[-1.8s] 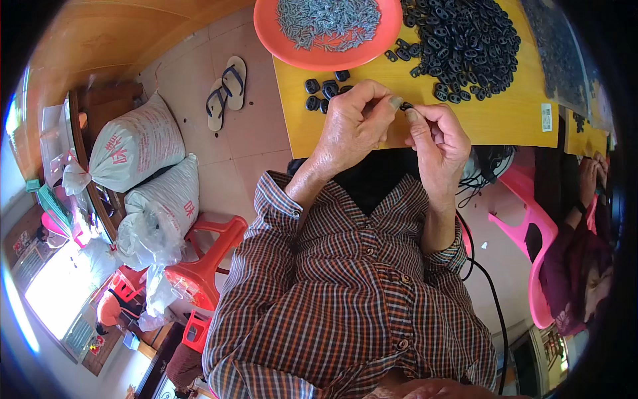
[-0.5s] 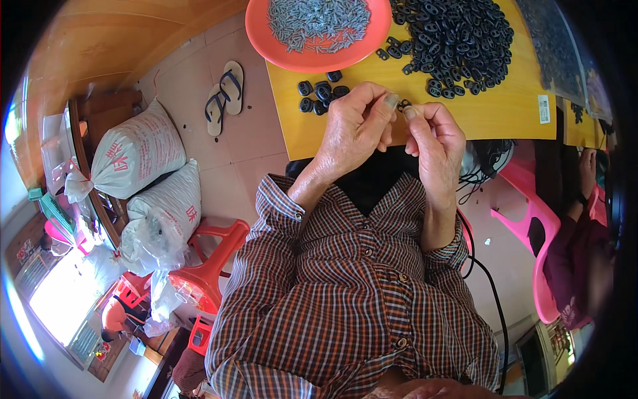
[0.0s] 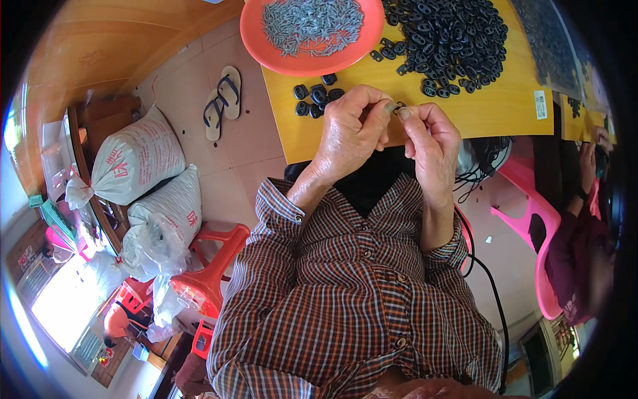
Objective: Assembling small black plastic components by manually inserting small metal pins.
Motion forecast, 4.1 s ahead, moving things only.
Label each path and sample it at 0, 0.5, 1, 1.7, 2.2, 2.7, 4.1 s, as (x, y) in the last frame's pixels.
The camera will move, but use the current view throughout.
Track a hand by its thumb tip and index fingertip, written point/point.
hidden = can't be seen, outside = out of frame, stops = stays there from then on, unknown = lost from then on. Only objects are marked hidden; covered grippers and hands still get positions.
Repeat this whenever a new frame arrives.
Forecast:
small black plastic insert: (399, 108) (408, 110) (438, 106) (436, 105) stops
black oval plastic housing: hidden hidden hidden (414, 71) (412, 86) (411, 92) (413, 105)
left hand: (388, 104)/(388, 108) (395, 104)/(397, 107) (420, 78)/(416, 69) (408, 72)/(405, 62) (407, 91)/(414, 76) (404, 98)/(412, 86) (410, 114)/(418, 98)
right hand: (407, 112)/(404, 119) (415, 114)/(413, 121) (445, 113)/(439, 116) (442, 111)/(437, 115) (442, 112)/(435, 115) (441, 111)/(435, 114) (436, 117)/(432, 111)

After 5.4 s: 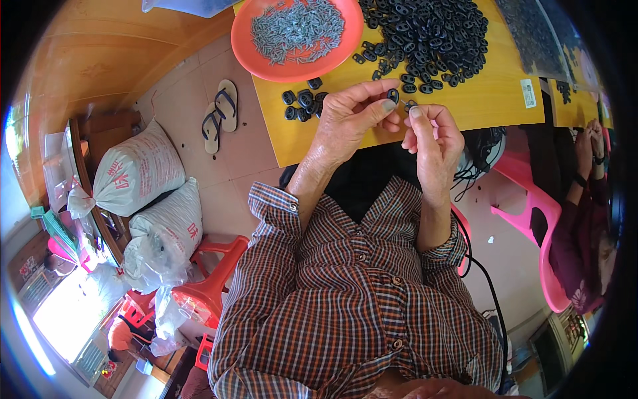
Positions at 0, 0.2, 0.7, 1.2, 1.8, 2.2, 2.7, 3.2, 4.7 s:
small black plastic insert: (411, 105) (410, 105) (409, 105) (407, 105) (405, 105) (406, 106) (402, 107) (399, 106) (397, 112)
black oval plastic housing: (393, 96) (394, 97) (395, 97) (396, 99) (397, 101) (398, 102) (396, 103) (393, 103) (392, 110)
left hand: (388, 105)/(395, 83) (389, 107)/(398, 84) (390, 106)/(397, 83) (391, 108)/(399, 85) (390, 109)/(399, 90) (392, 112)/(400, 92) (392, 112)/(400, 92) (389, 112)/(397, 90) (386, 117)/(395, 99)

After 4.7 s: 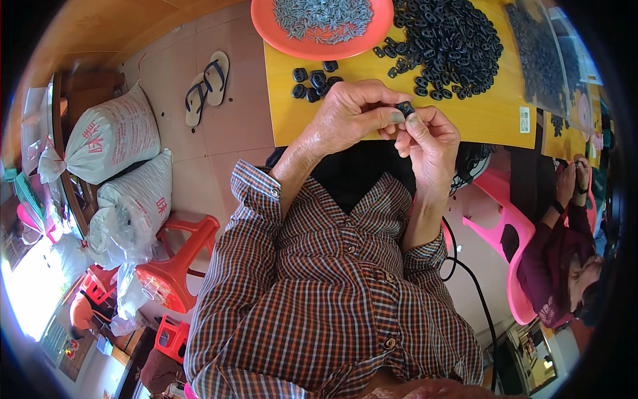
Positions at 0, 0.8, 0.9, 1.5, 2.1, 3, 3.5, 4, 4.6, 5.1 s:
black oval plastic housing: (404, 108) (403, 106) (403, 106) (340, 75) (276, 55) hidden hidden hidden (264, 71) hidden
bunch of assembled black plastic pieces: (316, 82) (316, 82) (316, 82) (316, 82) (316, 82) (316, 82) (316, 82) (319, 83) (304, 82) (287, 77)
left hand: (396, 114)/(408, 99) (399, 115)/(408, 97) (398, 114)/(407, 96) (343, 89)/(343, 79) (265, 52)/(275, 46) (274, 56)/(278, 47) (284, 70)/(290, 53) (296, 79)/(305, 61) (258, 55)/(268, 41) (265, 51)/(283, 39)
right hand: (415, 115)/(409, 120) (419, 111)/(408, 114) (418, 111)/(407, 114) (386, 118)/(382, 113) (333, 110)/(354, 68) (304, 101)/(338, 54) (306, 98)/(335, 56) (313, 107)/(332, 58) (307, 111)/(332, 60) (297, 103)/(307, 55)

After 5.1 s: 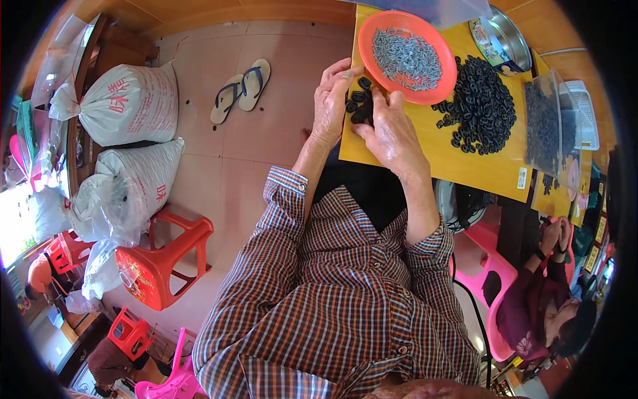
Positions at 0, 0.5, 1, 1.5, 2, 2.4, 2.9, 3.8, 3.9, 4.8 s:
bunch of assembled black plastic pieces: (360, 103) (348, 96) (336, 97) (303, 83) outside hidden hidden hidden hidden hidden
left hand: (347, 74)/(361, 70) (337, 73)/(352, 69) (326, 75)/(342, 73) (294, 61)/(305, 60) outside outside (320, 114)/(320, 111) (328, 121)/(329, 122) (329, 120)/(330, 122) (301, 94)/(302, 96)
right hand: (360, 128)/(378, 91) (352, 118)/(366, 88) (347, 105)/(349, 81) (365, 127)/(367, 114) (378, 131)/(379, 123) (393, 133)/(393, 126) (384, 130)/(384, 125) (392, 141)/(395, 133) (392, 141)/(394, 133) (389, 136)/(392, 128)

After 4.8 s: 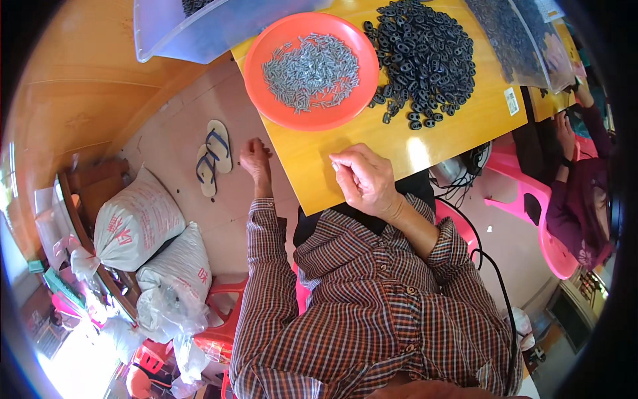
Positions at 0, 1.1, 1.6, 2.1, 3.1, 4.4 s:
small black plastic insert: (387, 118) (387, 118) (387, 118) (389, 123) (394, 134) (380, 143)
left hand: (257, 139)/(260, 139) (316, 81)/(316, 62) (376, 129)/(374, 123) (385, 124)/(380, 122) (370, 125)/(373, 124) (369, 142)/(375, 140)
right hand: (340, 164)/(337, 157) (411, 148)/(415, 145) (427, 129)/(432, 117) (422, 136)/(428, 125) (401, 137)/(394, 142) (391, 148)/(389, 140)

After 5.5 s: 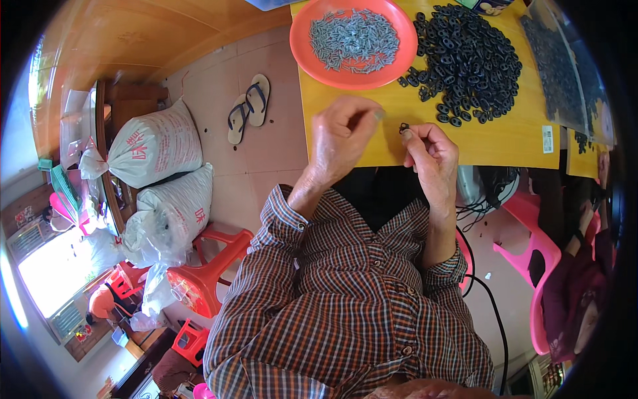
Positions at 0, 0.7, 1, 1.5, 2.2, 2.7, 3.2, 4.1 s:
left hand: (376, 113)/(374, 109) (360, 95)/(345, 68) (360, 96)/(347, 73) (360, 94)/(347, 75) (350, 90)/(350, 81) (352, 95)/(354, 91) (389, 119)/(393, 109) (393, 125)/(396, 114)

